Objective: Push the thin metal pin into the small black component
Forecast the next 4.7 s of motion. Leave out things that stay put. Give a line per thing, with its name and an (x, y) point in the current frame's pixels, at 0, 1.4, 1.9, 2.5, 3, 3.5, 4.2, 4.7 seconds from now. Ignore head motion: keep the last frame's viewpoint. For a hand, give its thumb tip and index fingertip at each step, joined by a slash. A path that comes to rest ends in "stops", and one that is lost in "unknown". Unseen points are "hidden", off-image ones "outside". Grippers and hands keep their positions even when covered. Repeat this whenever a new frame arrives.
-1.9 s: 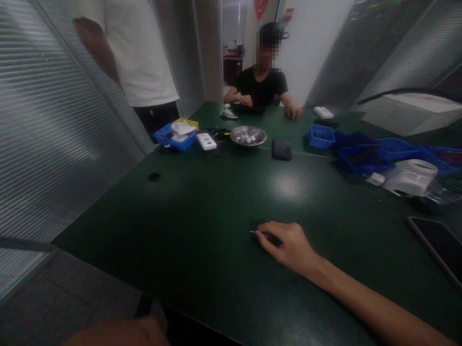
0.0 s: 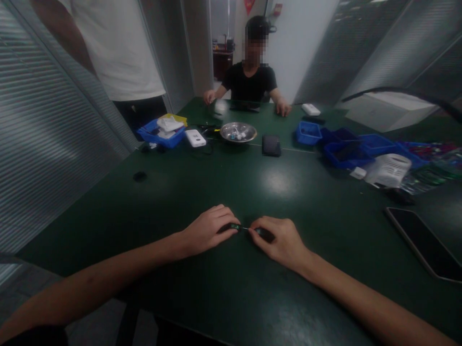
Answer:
thin metal pin: (247, 228) (245, 228) (245, 228) (247, 218) (255, 209) stops
small black component: (140, 177) (140, 177) (140, 177) (140, 177) (140, 177) (140, 177) (140, 177) (149, 167)
small black and green component: (236, 227) (239, 226) (239, 227) (233, 224) (239, 224) (234, 224) (153, 182) hidden
left hand: (237, 233)/(243, 229) (237, 230)/(243, 232) (236, 231)/(244, 229) (238, 230)/(247, 214) (240, 231)/(245, 226) (234, 230)/(240, 224) (149, 191)/(155, 182) (156, 170)/(157, 164)
right hand: (253, 232)/(251, 234) (251, 230)/(250, 234) (250, 232)/(250, 235) (251, 224)/(251, 227) (261, 214)/(259, 220) stops

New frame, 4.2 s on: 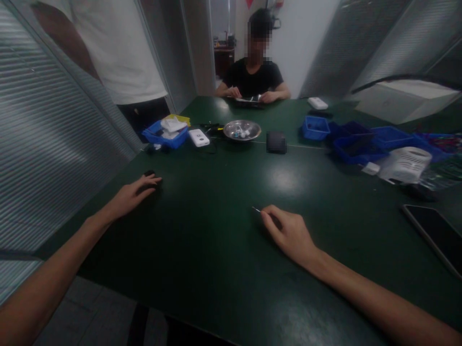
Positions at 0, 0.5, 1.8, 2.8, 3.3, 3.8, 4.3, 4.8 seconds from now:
small black component: (149, 174) (154, 168) (164, 176) (164, 176) (163, 175) (162, 174) (161, 175) (234, 205)
left hand: (154, 192)/(160, 183) (161, 171)/(162, 165) (156, 169)/(153, 167) (162, 171)/(162, 168) (160, 176)/(160, 171) (161, 174)/(160, 171) (162, 173)/(159, 171) (240, 210)/(245, 205)

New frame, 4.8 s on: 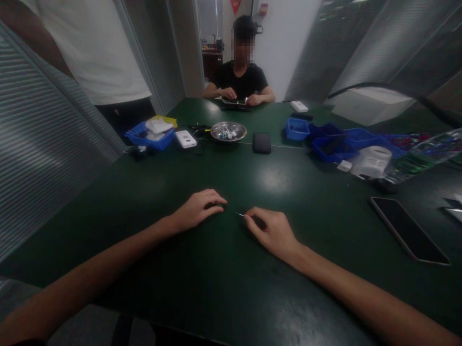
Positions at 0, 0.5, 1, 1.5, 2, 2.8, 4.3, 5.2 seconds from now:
thin metal pin: (240, 214) (242, 219) (241, 218) (238, 218) (238, 218) (244, 206) stops
small black component: (215, 205) (234, 217) (235, 217) (233, 216) (233, 217) (231, 215) (145, 173) (146, 176)
left hand: (221, 209)/(227, 205) (233, 222)/(238, 218) (235, 222)/(240, 219) (235, 222)/(238, 218) (233, 222)/(239, 221) (232, 220)/(241, 194) (148, 178)/(151, 171) (135, 171)/(133, 170)
right hand: (247, 218)/(245, 221) (248, 222)/(246, 225) (246, 222)/(244, 225) (242, 221)/(241, 223) (242, 220)/(243, 224) (249, 210)/(248, 218) (251, 207)/(249, 215) (253, 208)/(251, 217)

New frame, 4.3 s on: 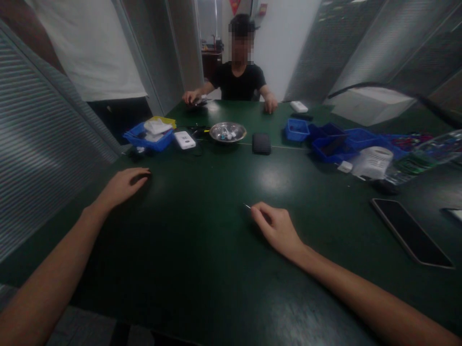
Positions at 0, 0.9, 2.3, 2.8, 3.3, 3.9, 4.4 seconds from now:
thin metal pin: (248, 207) (249, 208) (249, 208) (249, 209) (249, 209) (244, 218) (242, 222)
small black component: (145, 175) (146, 178) (148, 178) (149, 177) (149, 176) (227, 219) (232, 221)
left hand: (148, 180)/(151, 173) (135, 173)/(132, 172) (148, 177)/(145, 174) (147, 177)/(146, 175) (147, 178)/(149, 176) (228, 222)/(230, 219) (232, 226)/(235, 221)
right hand: (254, 210)/(251, 219) (255, 211)/(253, 220) (255, 212)/(252, 220) (254, 212)/(252, 221) (253, 212)/(252, 220) (249, 221)/(247, 224) (248, 226)/(247, 229)

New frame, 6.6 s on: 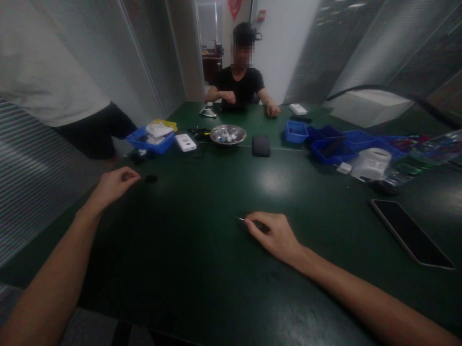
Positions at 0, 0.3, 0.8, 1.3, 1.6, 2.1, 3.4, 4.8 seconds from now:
small black component: (151, 179) (151, 179) (153, 178) (153, 178) (152, 178) (151, 179) (228, 224) (147, 180)
left hand: (143, 179)/(138, 177) (147, 179)/(144, 173) (152, 180)/(151, 176) (153, 179)/(151, 175) (153, 179)/(150, 174) (151, 177)/(152, 175) (231, 229)/(234, 224) (143, 183)/(146, 176)

